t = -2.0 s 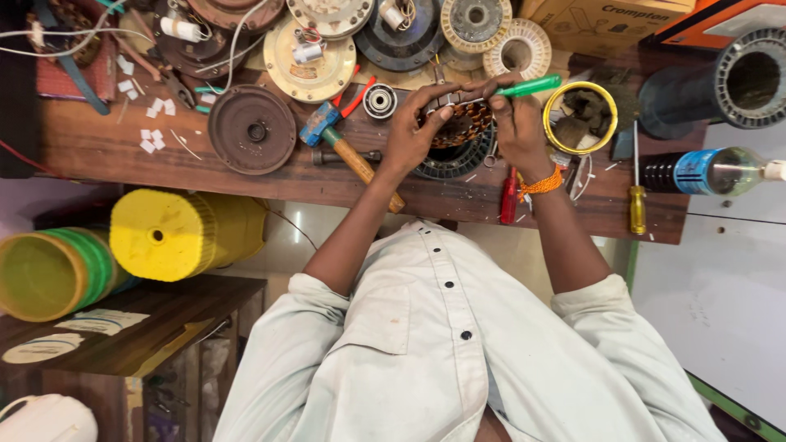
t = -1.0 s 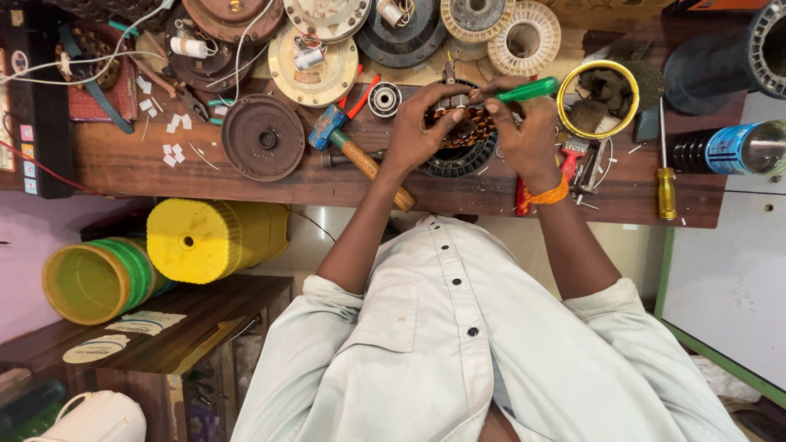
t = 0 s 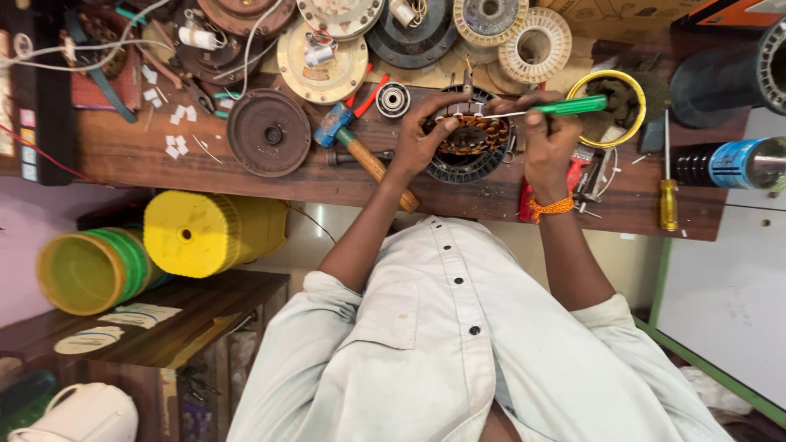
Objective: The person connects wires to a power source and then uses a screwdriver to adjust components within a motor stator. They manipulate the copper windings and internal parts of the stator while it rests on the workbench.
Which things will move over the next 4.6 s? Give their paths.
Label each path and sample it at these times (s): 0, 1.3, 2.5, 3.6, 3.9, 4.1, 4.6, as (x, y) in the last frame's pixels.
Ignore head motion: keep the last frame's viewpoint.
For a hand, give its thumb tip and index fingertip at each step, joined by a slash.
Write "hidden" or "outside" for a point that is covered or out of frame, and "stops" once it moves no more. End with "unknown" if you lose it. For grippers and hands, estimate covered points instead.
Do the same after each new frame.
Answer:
green-handled screwdriver: (543, 109) (537, 124) (531, 111) (537, 115) (525, 130) (532, 127) (547, 118)
left hand: (459, 120)/(465, 96) (472, 119)/(477, 99) (481, 120)/(479, 98) (472, 125)/(474, 104) (475, 124)/(478, 102) (477, 123)/(480, 100) (461, 123)/(467, 101)
right hand: (525, 113)/(518, 108) (522, 125)/(518, 120) (513, 110)/(510, 105) (517, 117)/(515, 106) (508, 120)/(505, 111) (517, 122)/(517, 115) (534, 122)/(528, 114)

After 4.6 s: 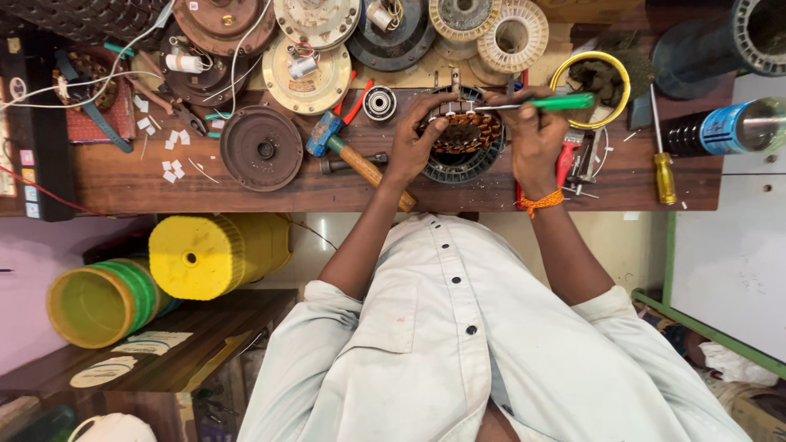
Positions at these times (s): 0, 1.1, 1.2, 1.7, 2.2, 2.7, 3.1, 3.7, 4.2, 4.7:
green-handled screwdriver: (533, 104) (521, 128) (528, 116) (533, 115) (517, 107) (531, 122) (536, 114) (524, 124) (539, 118) (527, 117)
left hand: (449, 119)/(453, 97) (476, 125)/(473, 99) (474, 122)/(472, 99) (453, 121)/(452, 98) (468, 118)/(469, 96) (467, 122)/(470, 102) (453, 128)/(461, 101) (470, 120)/(475, 100) (446, 116)/(453, 98) (472, 121)/(472, 96)
right hand: (520, 110)/(514, 103) (505, 121)/(502, 114) (513, 121)/(508, 113) (528, 112)/(519, 104) (496, 113)/(494, 102) (520, 121)/(514, 115) (527, 112)/(519, 104) (506, 123)/(500, 114) (535, 114)/(525, 107) (511, 117)/(509, 110)

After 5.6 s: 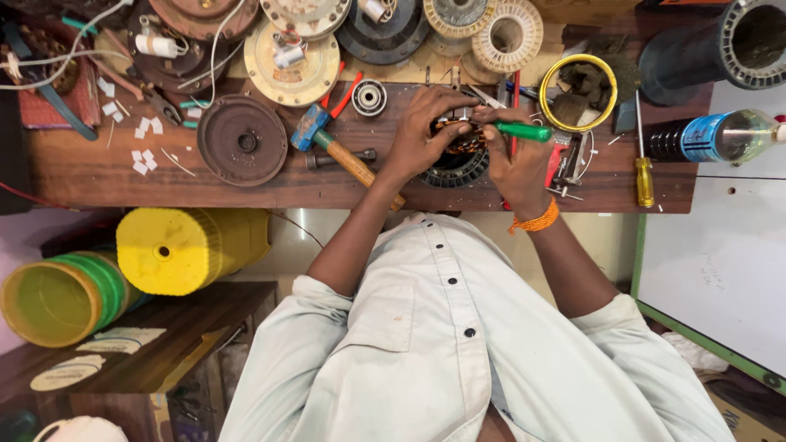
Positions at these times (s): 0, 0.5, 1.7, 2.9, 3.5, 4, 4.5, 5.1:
green-handled screwdriver: (505, 128) (522, 116) (509, 115) (513, 126) (497, 113) (529, 104) (491, 116) (520, 110)
left hand: (468, 126)/(469, 100) (468, 123)/(472, 97) (462, 112)/(465, 94) (461, 116)/(463, 92) (467, 118)/(468, 93) (450, 119)/(457, 92) (462, 114)/(465, 91) (454, 113)/(458, 89)
right hand: (485, 120)/(488, 112) (503, 123)/(502, 116) (493, 109)/(492, 101) (492, 122)/(492, 110) (482, 106)/(487, 96) (511, 104)/(501, 92) (475, 109)/(479, 100) (507, 110)/(501, 98)

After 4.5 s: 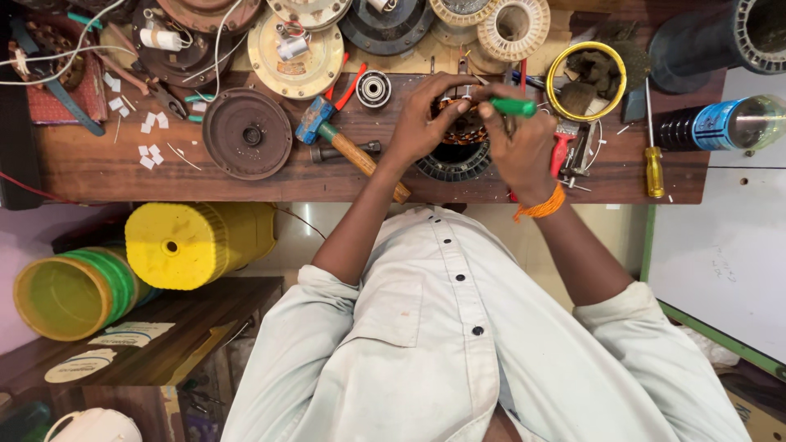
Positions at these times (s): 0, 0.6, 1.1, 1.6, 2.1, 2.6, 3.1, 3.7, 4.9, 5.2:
green-handled screwdriver: (497, 106) (526, 99) (541, 95) (534, 106) (525, 145) (503, 148) (573, 116) (523, 92) (520, 79) (517, 75)
copper-wound motor stator with shaft: (462, 119) (465, 115) (466, 118) (469, 118) (466, 120) (455, 135) (458, 123) (449, 112) stops
left hand: (468, 104)/(470, 81) (459, 104)/(463, 80) (468, 107)/(469, 81) (467, 110)/(471, 82) (444, 77)/(454, 88) (485, 75)/(495, 88) (459, 152)/(446, 127) (466, 120)/(457, 84) stops
right hand: (481, 99)/(485, 90) (514, 99)/(507, 87) (527, 90)/(517, 83) (527, 103)/(520, 95) (524, 138)/(513, 143) (492, 151)/(494, 152) (581, 113)/(570, 109) (513, 93)/(511, 78) (511, 82)/(507, 69) (505, 79)/(502, 67)

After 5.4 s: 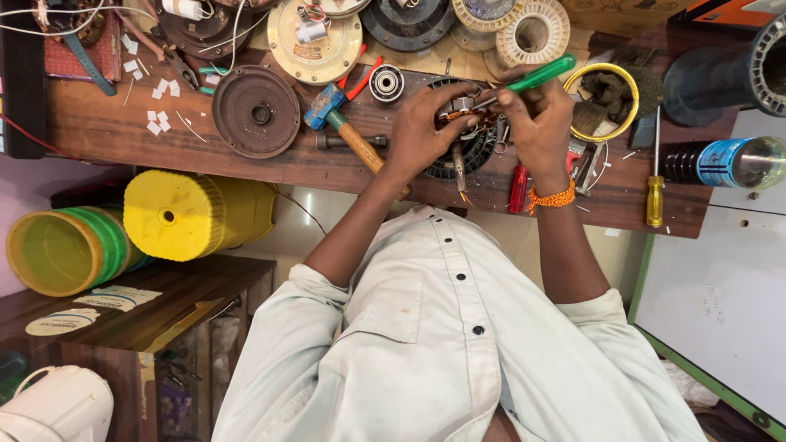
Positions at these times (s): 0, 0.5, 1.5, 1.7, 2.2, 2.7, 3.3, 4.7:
green-handled screwdriver: (519, 86) (509, 94) (538, 89) (521, 91) (517, 104) (518, 119) (511, 103) (507, 107)
copper-wound motor stator with shaft: (461, 114) (459, 112) (460, 109) (450, 106) (450, 118) (449, 120) (449, 112) (444, 113)
left hand: (477, 121)/(468, 86) (472, 114)/(469, 88) (473, 116)/(466, 76) (452, 115)/(446, 81) (455, 132)/(460, 90) (466, 127)/(466, 96) (464, 118)/(465, 83) (457, 118)/(452, 85)
right hand: (499, 90)/(508, 76) (493, 94)/(500, 86) (529, 90)/(526, 85) (514, 88)/(510, 80) (506, 104)/(507, 94) (507, 120)/(511, 112) (496, 100)/(503, 93) (493, 109)/(497, 101)

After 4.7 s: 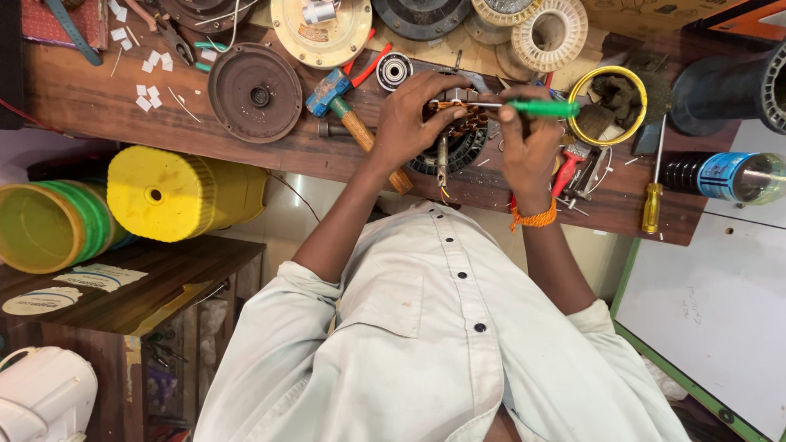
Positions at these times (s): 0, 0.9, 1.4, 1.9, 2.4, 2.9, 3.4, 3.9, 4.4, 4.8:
green-handled screwdriver: (518, 107) (496, 126) (532, 100) (524, 112) (512, 108) (513, 106) (510, 102) (515, 102) (526, 105) (534, 96)
left hand: (466, 113)/(463, 79) (465, 107)/(466, 76) (450, 102)/(450, 73) (455, 119)/(459, 84) (462, 120)/(466, 85) (465, 112)/(469, 81) (468, 107)/(470, 75) (469, 107)/(471, 75) (470, 110)/(470, 77) (442, 118)/(445, 86)
right hand: (504, 108)/(508, 99) (479, 118)/(489, 110) (525, 94)/(520, 88) (517, 106)/(511, 101) (497, 110)/(500, 98) (497, 106)/(497, 98) (494, 100)/(497, 90) (501, 105)/(503, 96) (509, 105)/(511, 98) (526, 92)/(525, 82)

